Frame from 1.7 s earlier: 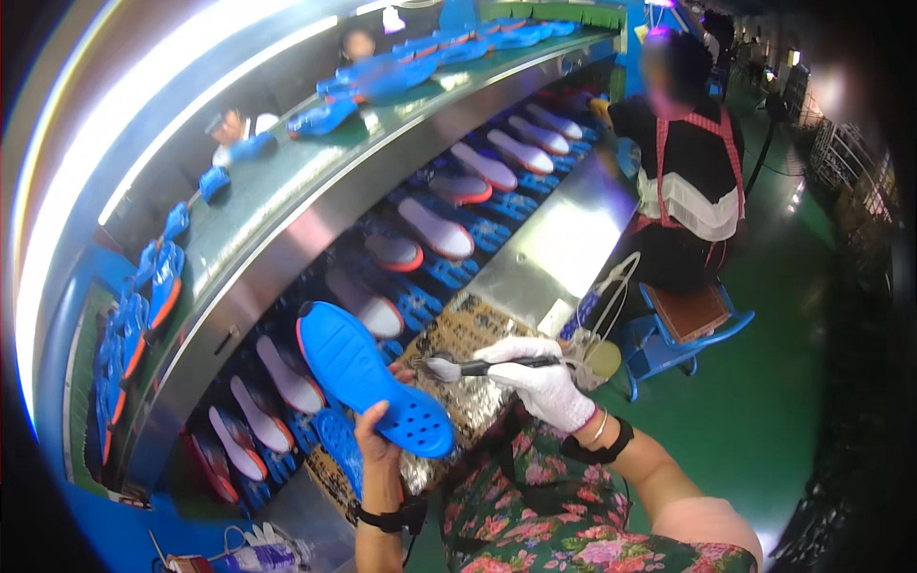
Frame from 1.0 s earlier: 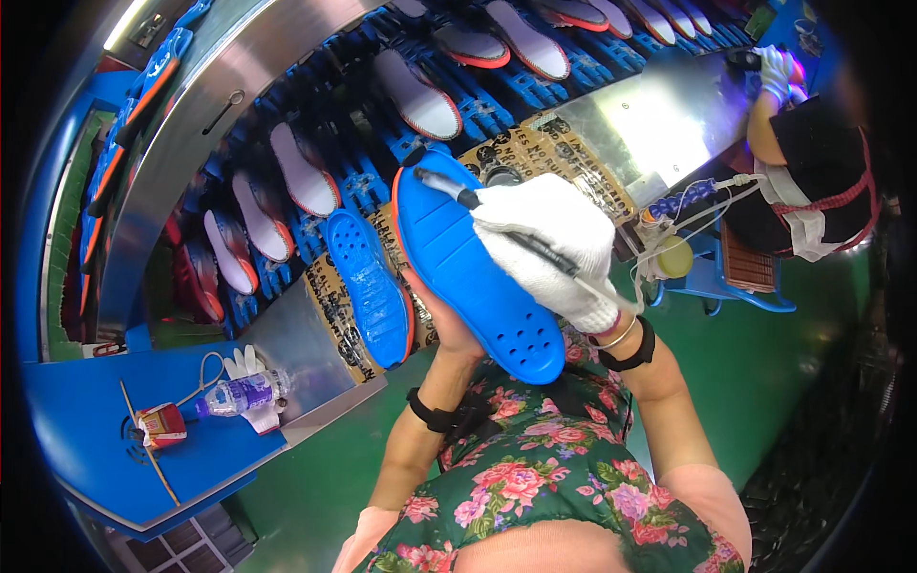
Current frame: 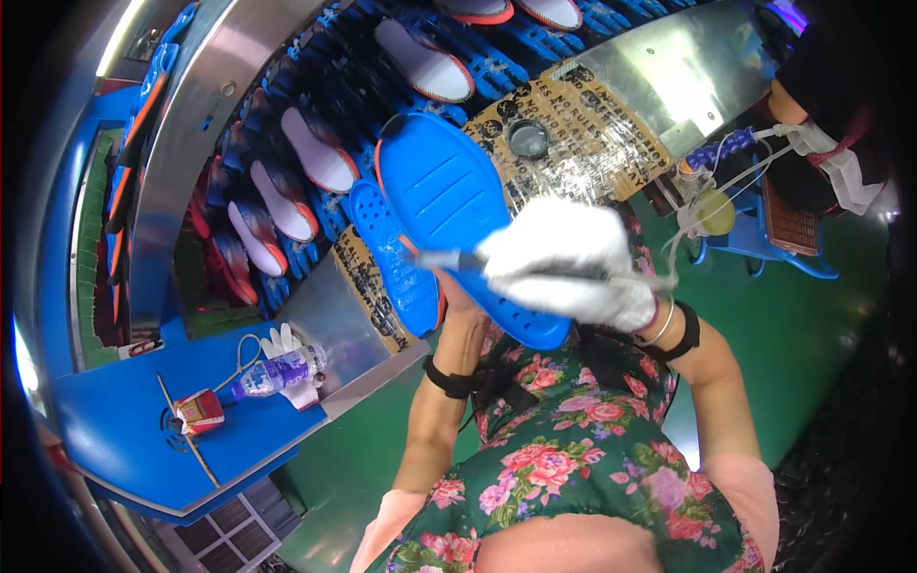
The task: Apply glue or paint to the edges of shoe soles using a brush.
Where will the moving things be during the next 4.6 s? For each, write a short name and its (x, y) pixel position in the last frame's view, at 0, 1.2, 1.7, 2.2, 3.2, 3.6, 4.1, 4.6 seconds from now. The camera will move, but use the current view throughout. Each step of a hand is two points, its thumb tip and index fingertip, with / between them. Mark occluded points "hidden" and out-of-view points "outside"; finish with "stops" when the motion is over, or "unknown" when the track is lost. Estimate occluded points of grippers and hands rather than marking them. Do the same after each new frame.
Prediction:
glue brush with black handle and feed tube: (502, 265) (517, 309) (523, 288) (520, 329) (534, 241) (509, 220) (484, 279) (496, 230)
blue shoe sole with orange edge: (466, 233) (418, 209) (431, 198) (487, 202) (473, 274) (475, 244) (468, 257) (444, 236)
left hand: (406, 252)/(464, 210) (360, 228)/(454, 197) (352, 196)/(459, 161) (403, 158)/(519, 175) (420, 302)/(482, 259) (420, 272)/(506, 226) (442, 284)/(479, 245) (411, 261)/(458, 217)
right hand: (506, 276)/(494, 259) (521, 325)/(515, 313) (532, 316)/(525, 309) (541, 350)/(525, 347) (545, 235)/(534, 220) (521, 240)/(514, 211) (490, 298)/(474, 281) (506, 257)/(500, 239)

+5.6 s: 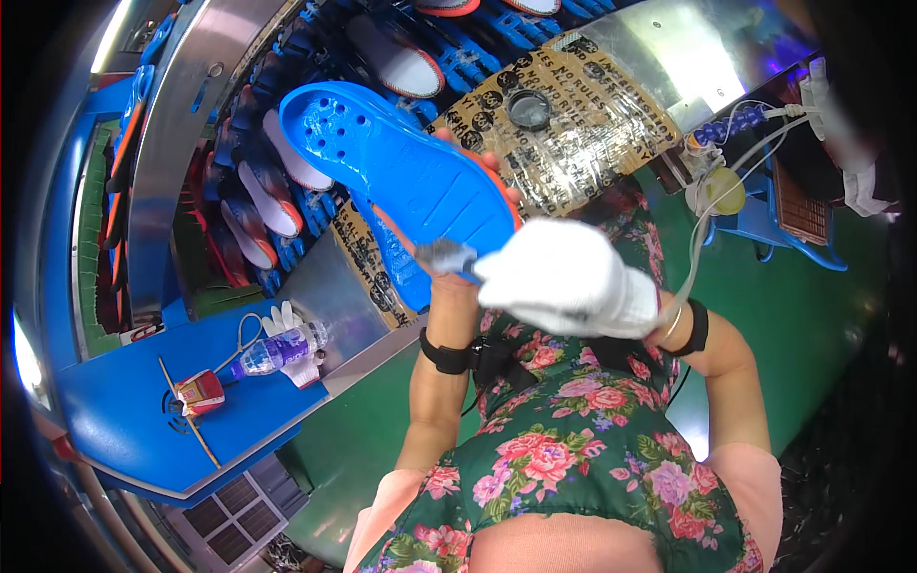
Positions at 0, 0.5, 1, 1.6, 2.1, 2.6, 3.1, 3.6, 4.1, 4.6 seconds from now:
glue brush with black handle and feed tube: (494, 275) (516, 254) (510, 271) (513, 321) (497, 281) (564, 83) (591, 209) (547, 176) (544, 192) (569, 170)
blue shoe sole with orange edge: (401, 175) (422, 160) (469, 156) (507, 175) (494, 150) (491, 168) (397, 154) (162, 9) outside (166, 17)
left hand: (368, 208)/(445, 132) (364, 196)/(454, 127) (391, 163)/(498, 138) (437, 165)/(517, 175) (421, 152)/(510, 152) (432, 171)/(524, 162) (322, 205)/(441, 136) (134, 72)/outside outside/(117, 40) unknown
right hand: (508, 298)/(488, 293) (525, 272)/(518, 256) (526, 292)/(509, 285) (543, 348)/(517, 344) (515, 306)/(507, 299) (561, 103)/(556, 81) (602, 228)/(600, 206) (553, 182)/(545, 166) (549, 193)/(542, 180) (573, 173)/(567, 160)

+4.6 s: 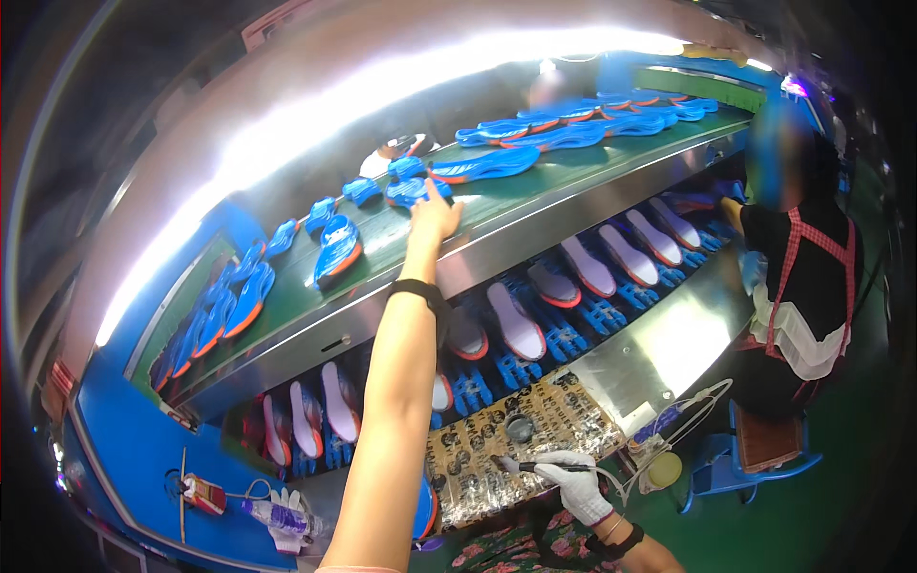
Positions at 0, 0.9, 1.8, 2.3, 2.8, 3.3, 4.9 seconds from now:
glue brush with black handle and feed tube: (537, 467) (569, 453) (472, 458) (467, 481) (461, 478) (469, 502) (480, 548)
blue shoe sole with orange edge: (418, 191) (402, 322) (462, 487) (468, 494) (459, 484) (446, 478) (458, 468)
left hand: (461, 205)/(423, 178) (414, 360)/(390, 332) (414, 480)/(462, 457) (421, 487)/(470, 464) (412, 476)/(456, 457) (396, 473)/(464, 462) (409, 430)/(487, 445)
right hand: (540, 469)/(538, 461) (574, 458)/(575, 446) (477, 469)/(477, 452) (468, 492)/(461, 477) (466, 495)/(455, 485) (472, 514)/(469, 505) (487, 557)/(479, 551)

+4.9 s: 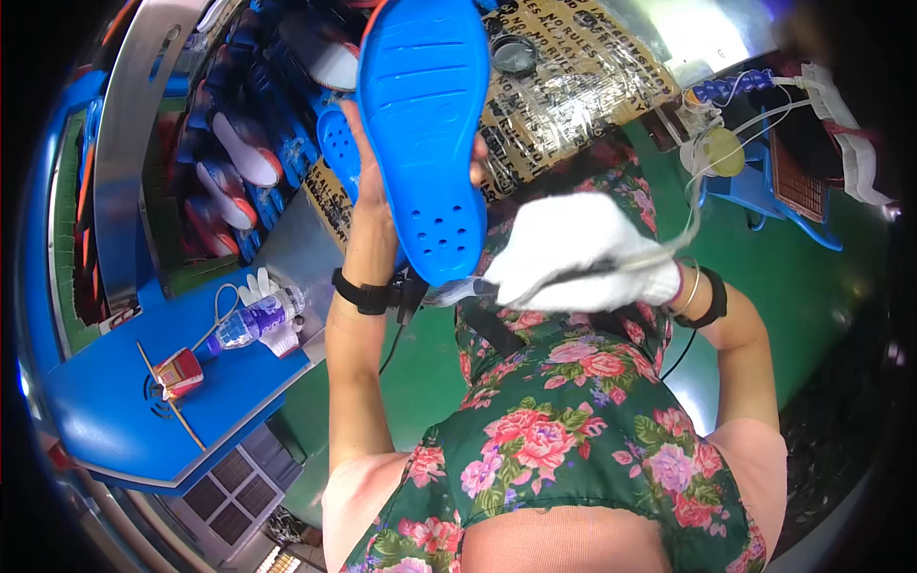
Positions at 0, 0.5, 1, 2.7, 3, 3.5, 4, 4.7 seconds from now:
glue brush with black handle and feed tube: (509, 284) (540, 194) (521, 159) (477, 173) (479, 221) (483, 233) (504, 233) (496, 273)
blue shoe sole with orange edge: (427, 136) (432, 119) (449, 202) (406, 143) (395, 132) (387, 117) (399, 105) (457, 114)
left hand: (330, 109)/(467, 89) (370, 99)/(463, 84) (381, 211)/(454, 174) (369, 171)/(426, 103) (361, 163)/(431, 88) (332, 153)/(425, 68) (340, 143)/(449, 79) (374, 111)/(486, 103)
right hand: (524, 298)/(510, 291) (542, 201)/(532, 187) (527, 160)/(513, 145) (486, 200)/(475, 179) (486, 227)/(478, 211) (494, 256)/(478, 250) (502, 262)/(498, 246) (520, 301)/(495, 300)

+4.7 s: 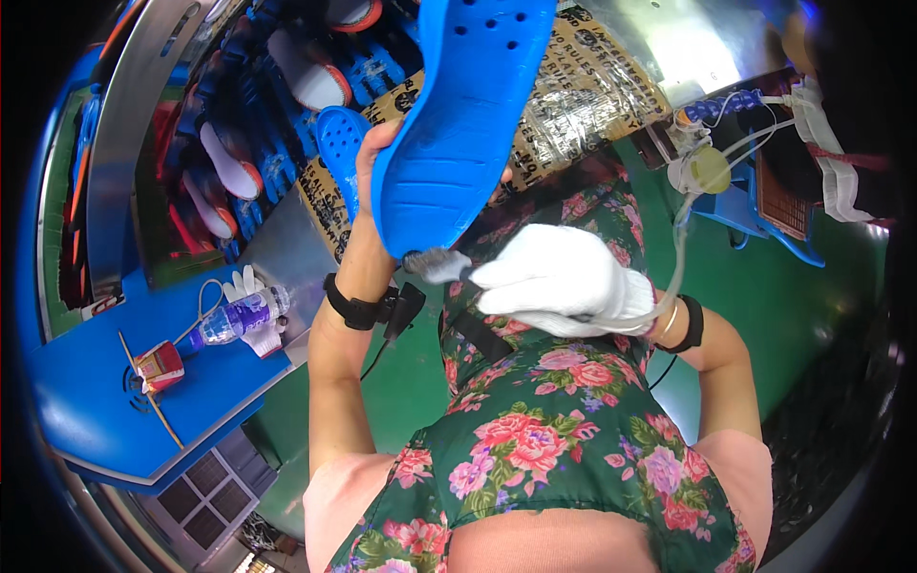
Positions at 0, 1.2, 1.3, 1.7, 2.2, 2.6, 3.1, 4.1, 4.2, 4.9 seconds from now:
glue brush with black handle and feed tube: (490, 276) (528, 126) (556, 52) (662, 94) (535, 130) (531, 144) (549, 130) (593, 116) (594, 112) (554, 106)
blue shoe sole with orange edge: (458, 122) (452, 114) (471, 120) (311, 70) hidden hidden hidden hidden hidden hidden
left hand: (379, 112)/(485, 113) (395, 119)/(475, 103) (413, 120)/(503, 110) (192, 181)/(370, 26) unknown
right hand: (512, 305)/(489, 303) (539, 150)/(533, 129) (556, 94)/(551, 72) (669, 115)/(675, 90) (548, 137)/(541, 120) (538, 146)/(532, 130) (559, 132)/(552, 119) (599, 120)/(591, 105) (601, 118)/(594, 102) (562, 129)/(559, 96)

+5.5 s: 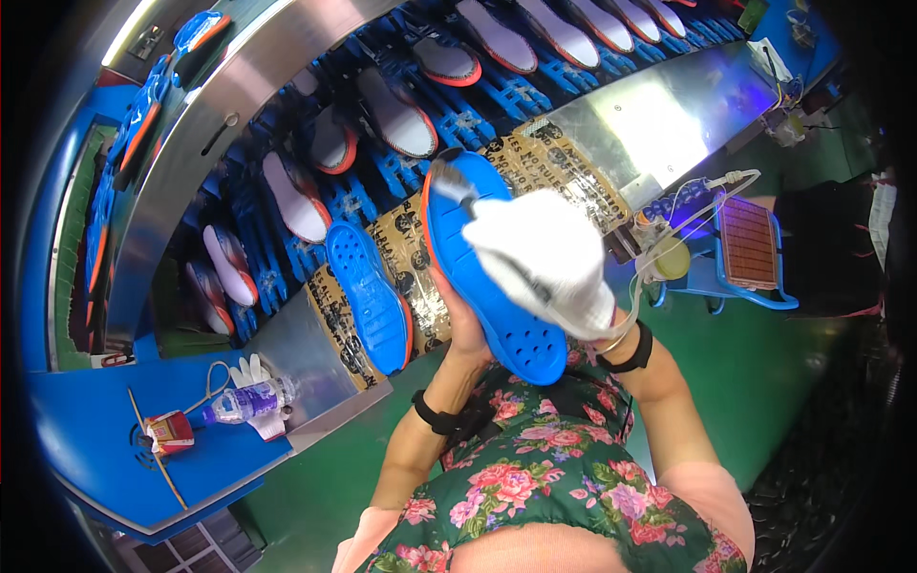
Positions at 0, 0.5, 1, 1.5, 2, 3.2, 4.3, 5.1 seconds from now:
glue brush with black handle and feed tube: (487, 222) (485, 278) (498, 267) (492, 320) (506, 300) (530, 287) (502, 227) (490, 258)
blue shoe sole with orange edge: (490, 268) (471, 261) (456, 258) (430, 243) (421, 236) (438, 223) (478, 282) (433, 262)
left hand: (422, 269)/(478, 231) (415, 265)/(470, 228) (396, 259)/(455, 232) (377, 253)/(469, 242) (360, 244)/(454, 224) (396, 209)/(459, 202) (429, 305)/(505, 274) (390, 283)/(452, 239)
right hand: (489, 249)/(478, 229) (499, 296)/(487, 282) (506, 294)/(499, 282) (500, 334)/(494, 326) (512, 323)/(506, 309) (545, 288)/(536, 276) (508, 252)/(505, 231) (499, 290)/(491, 276)

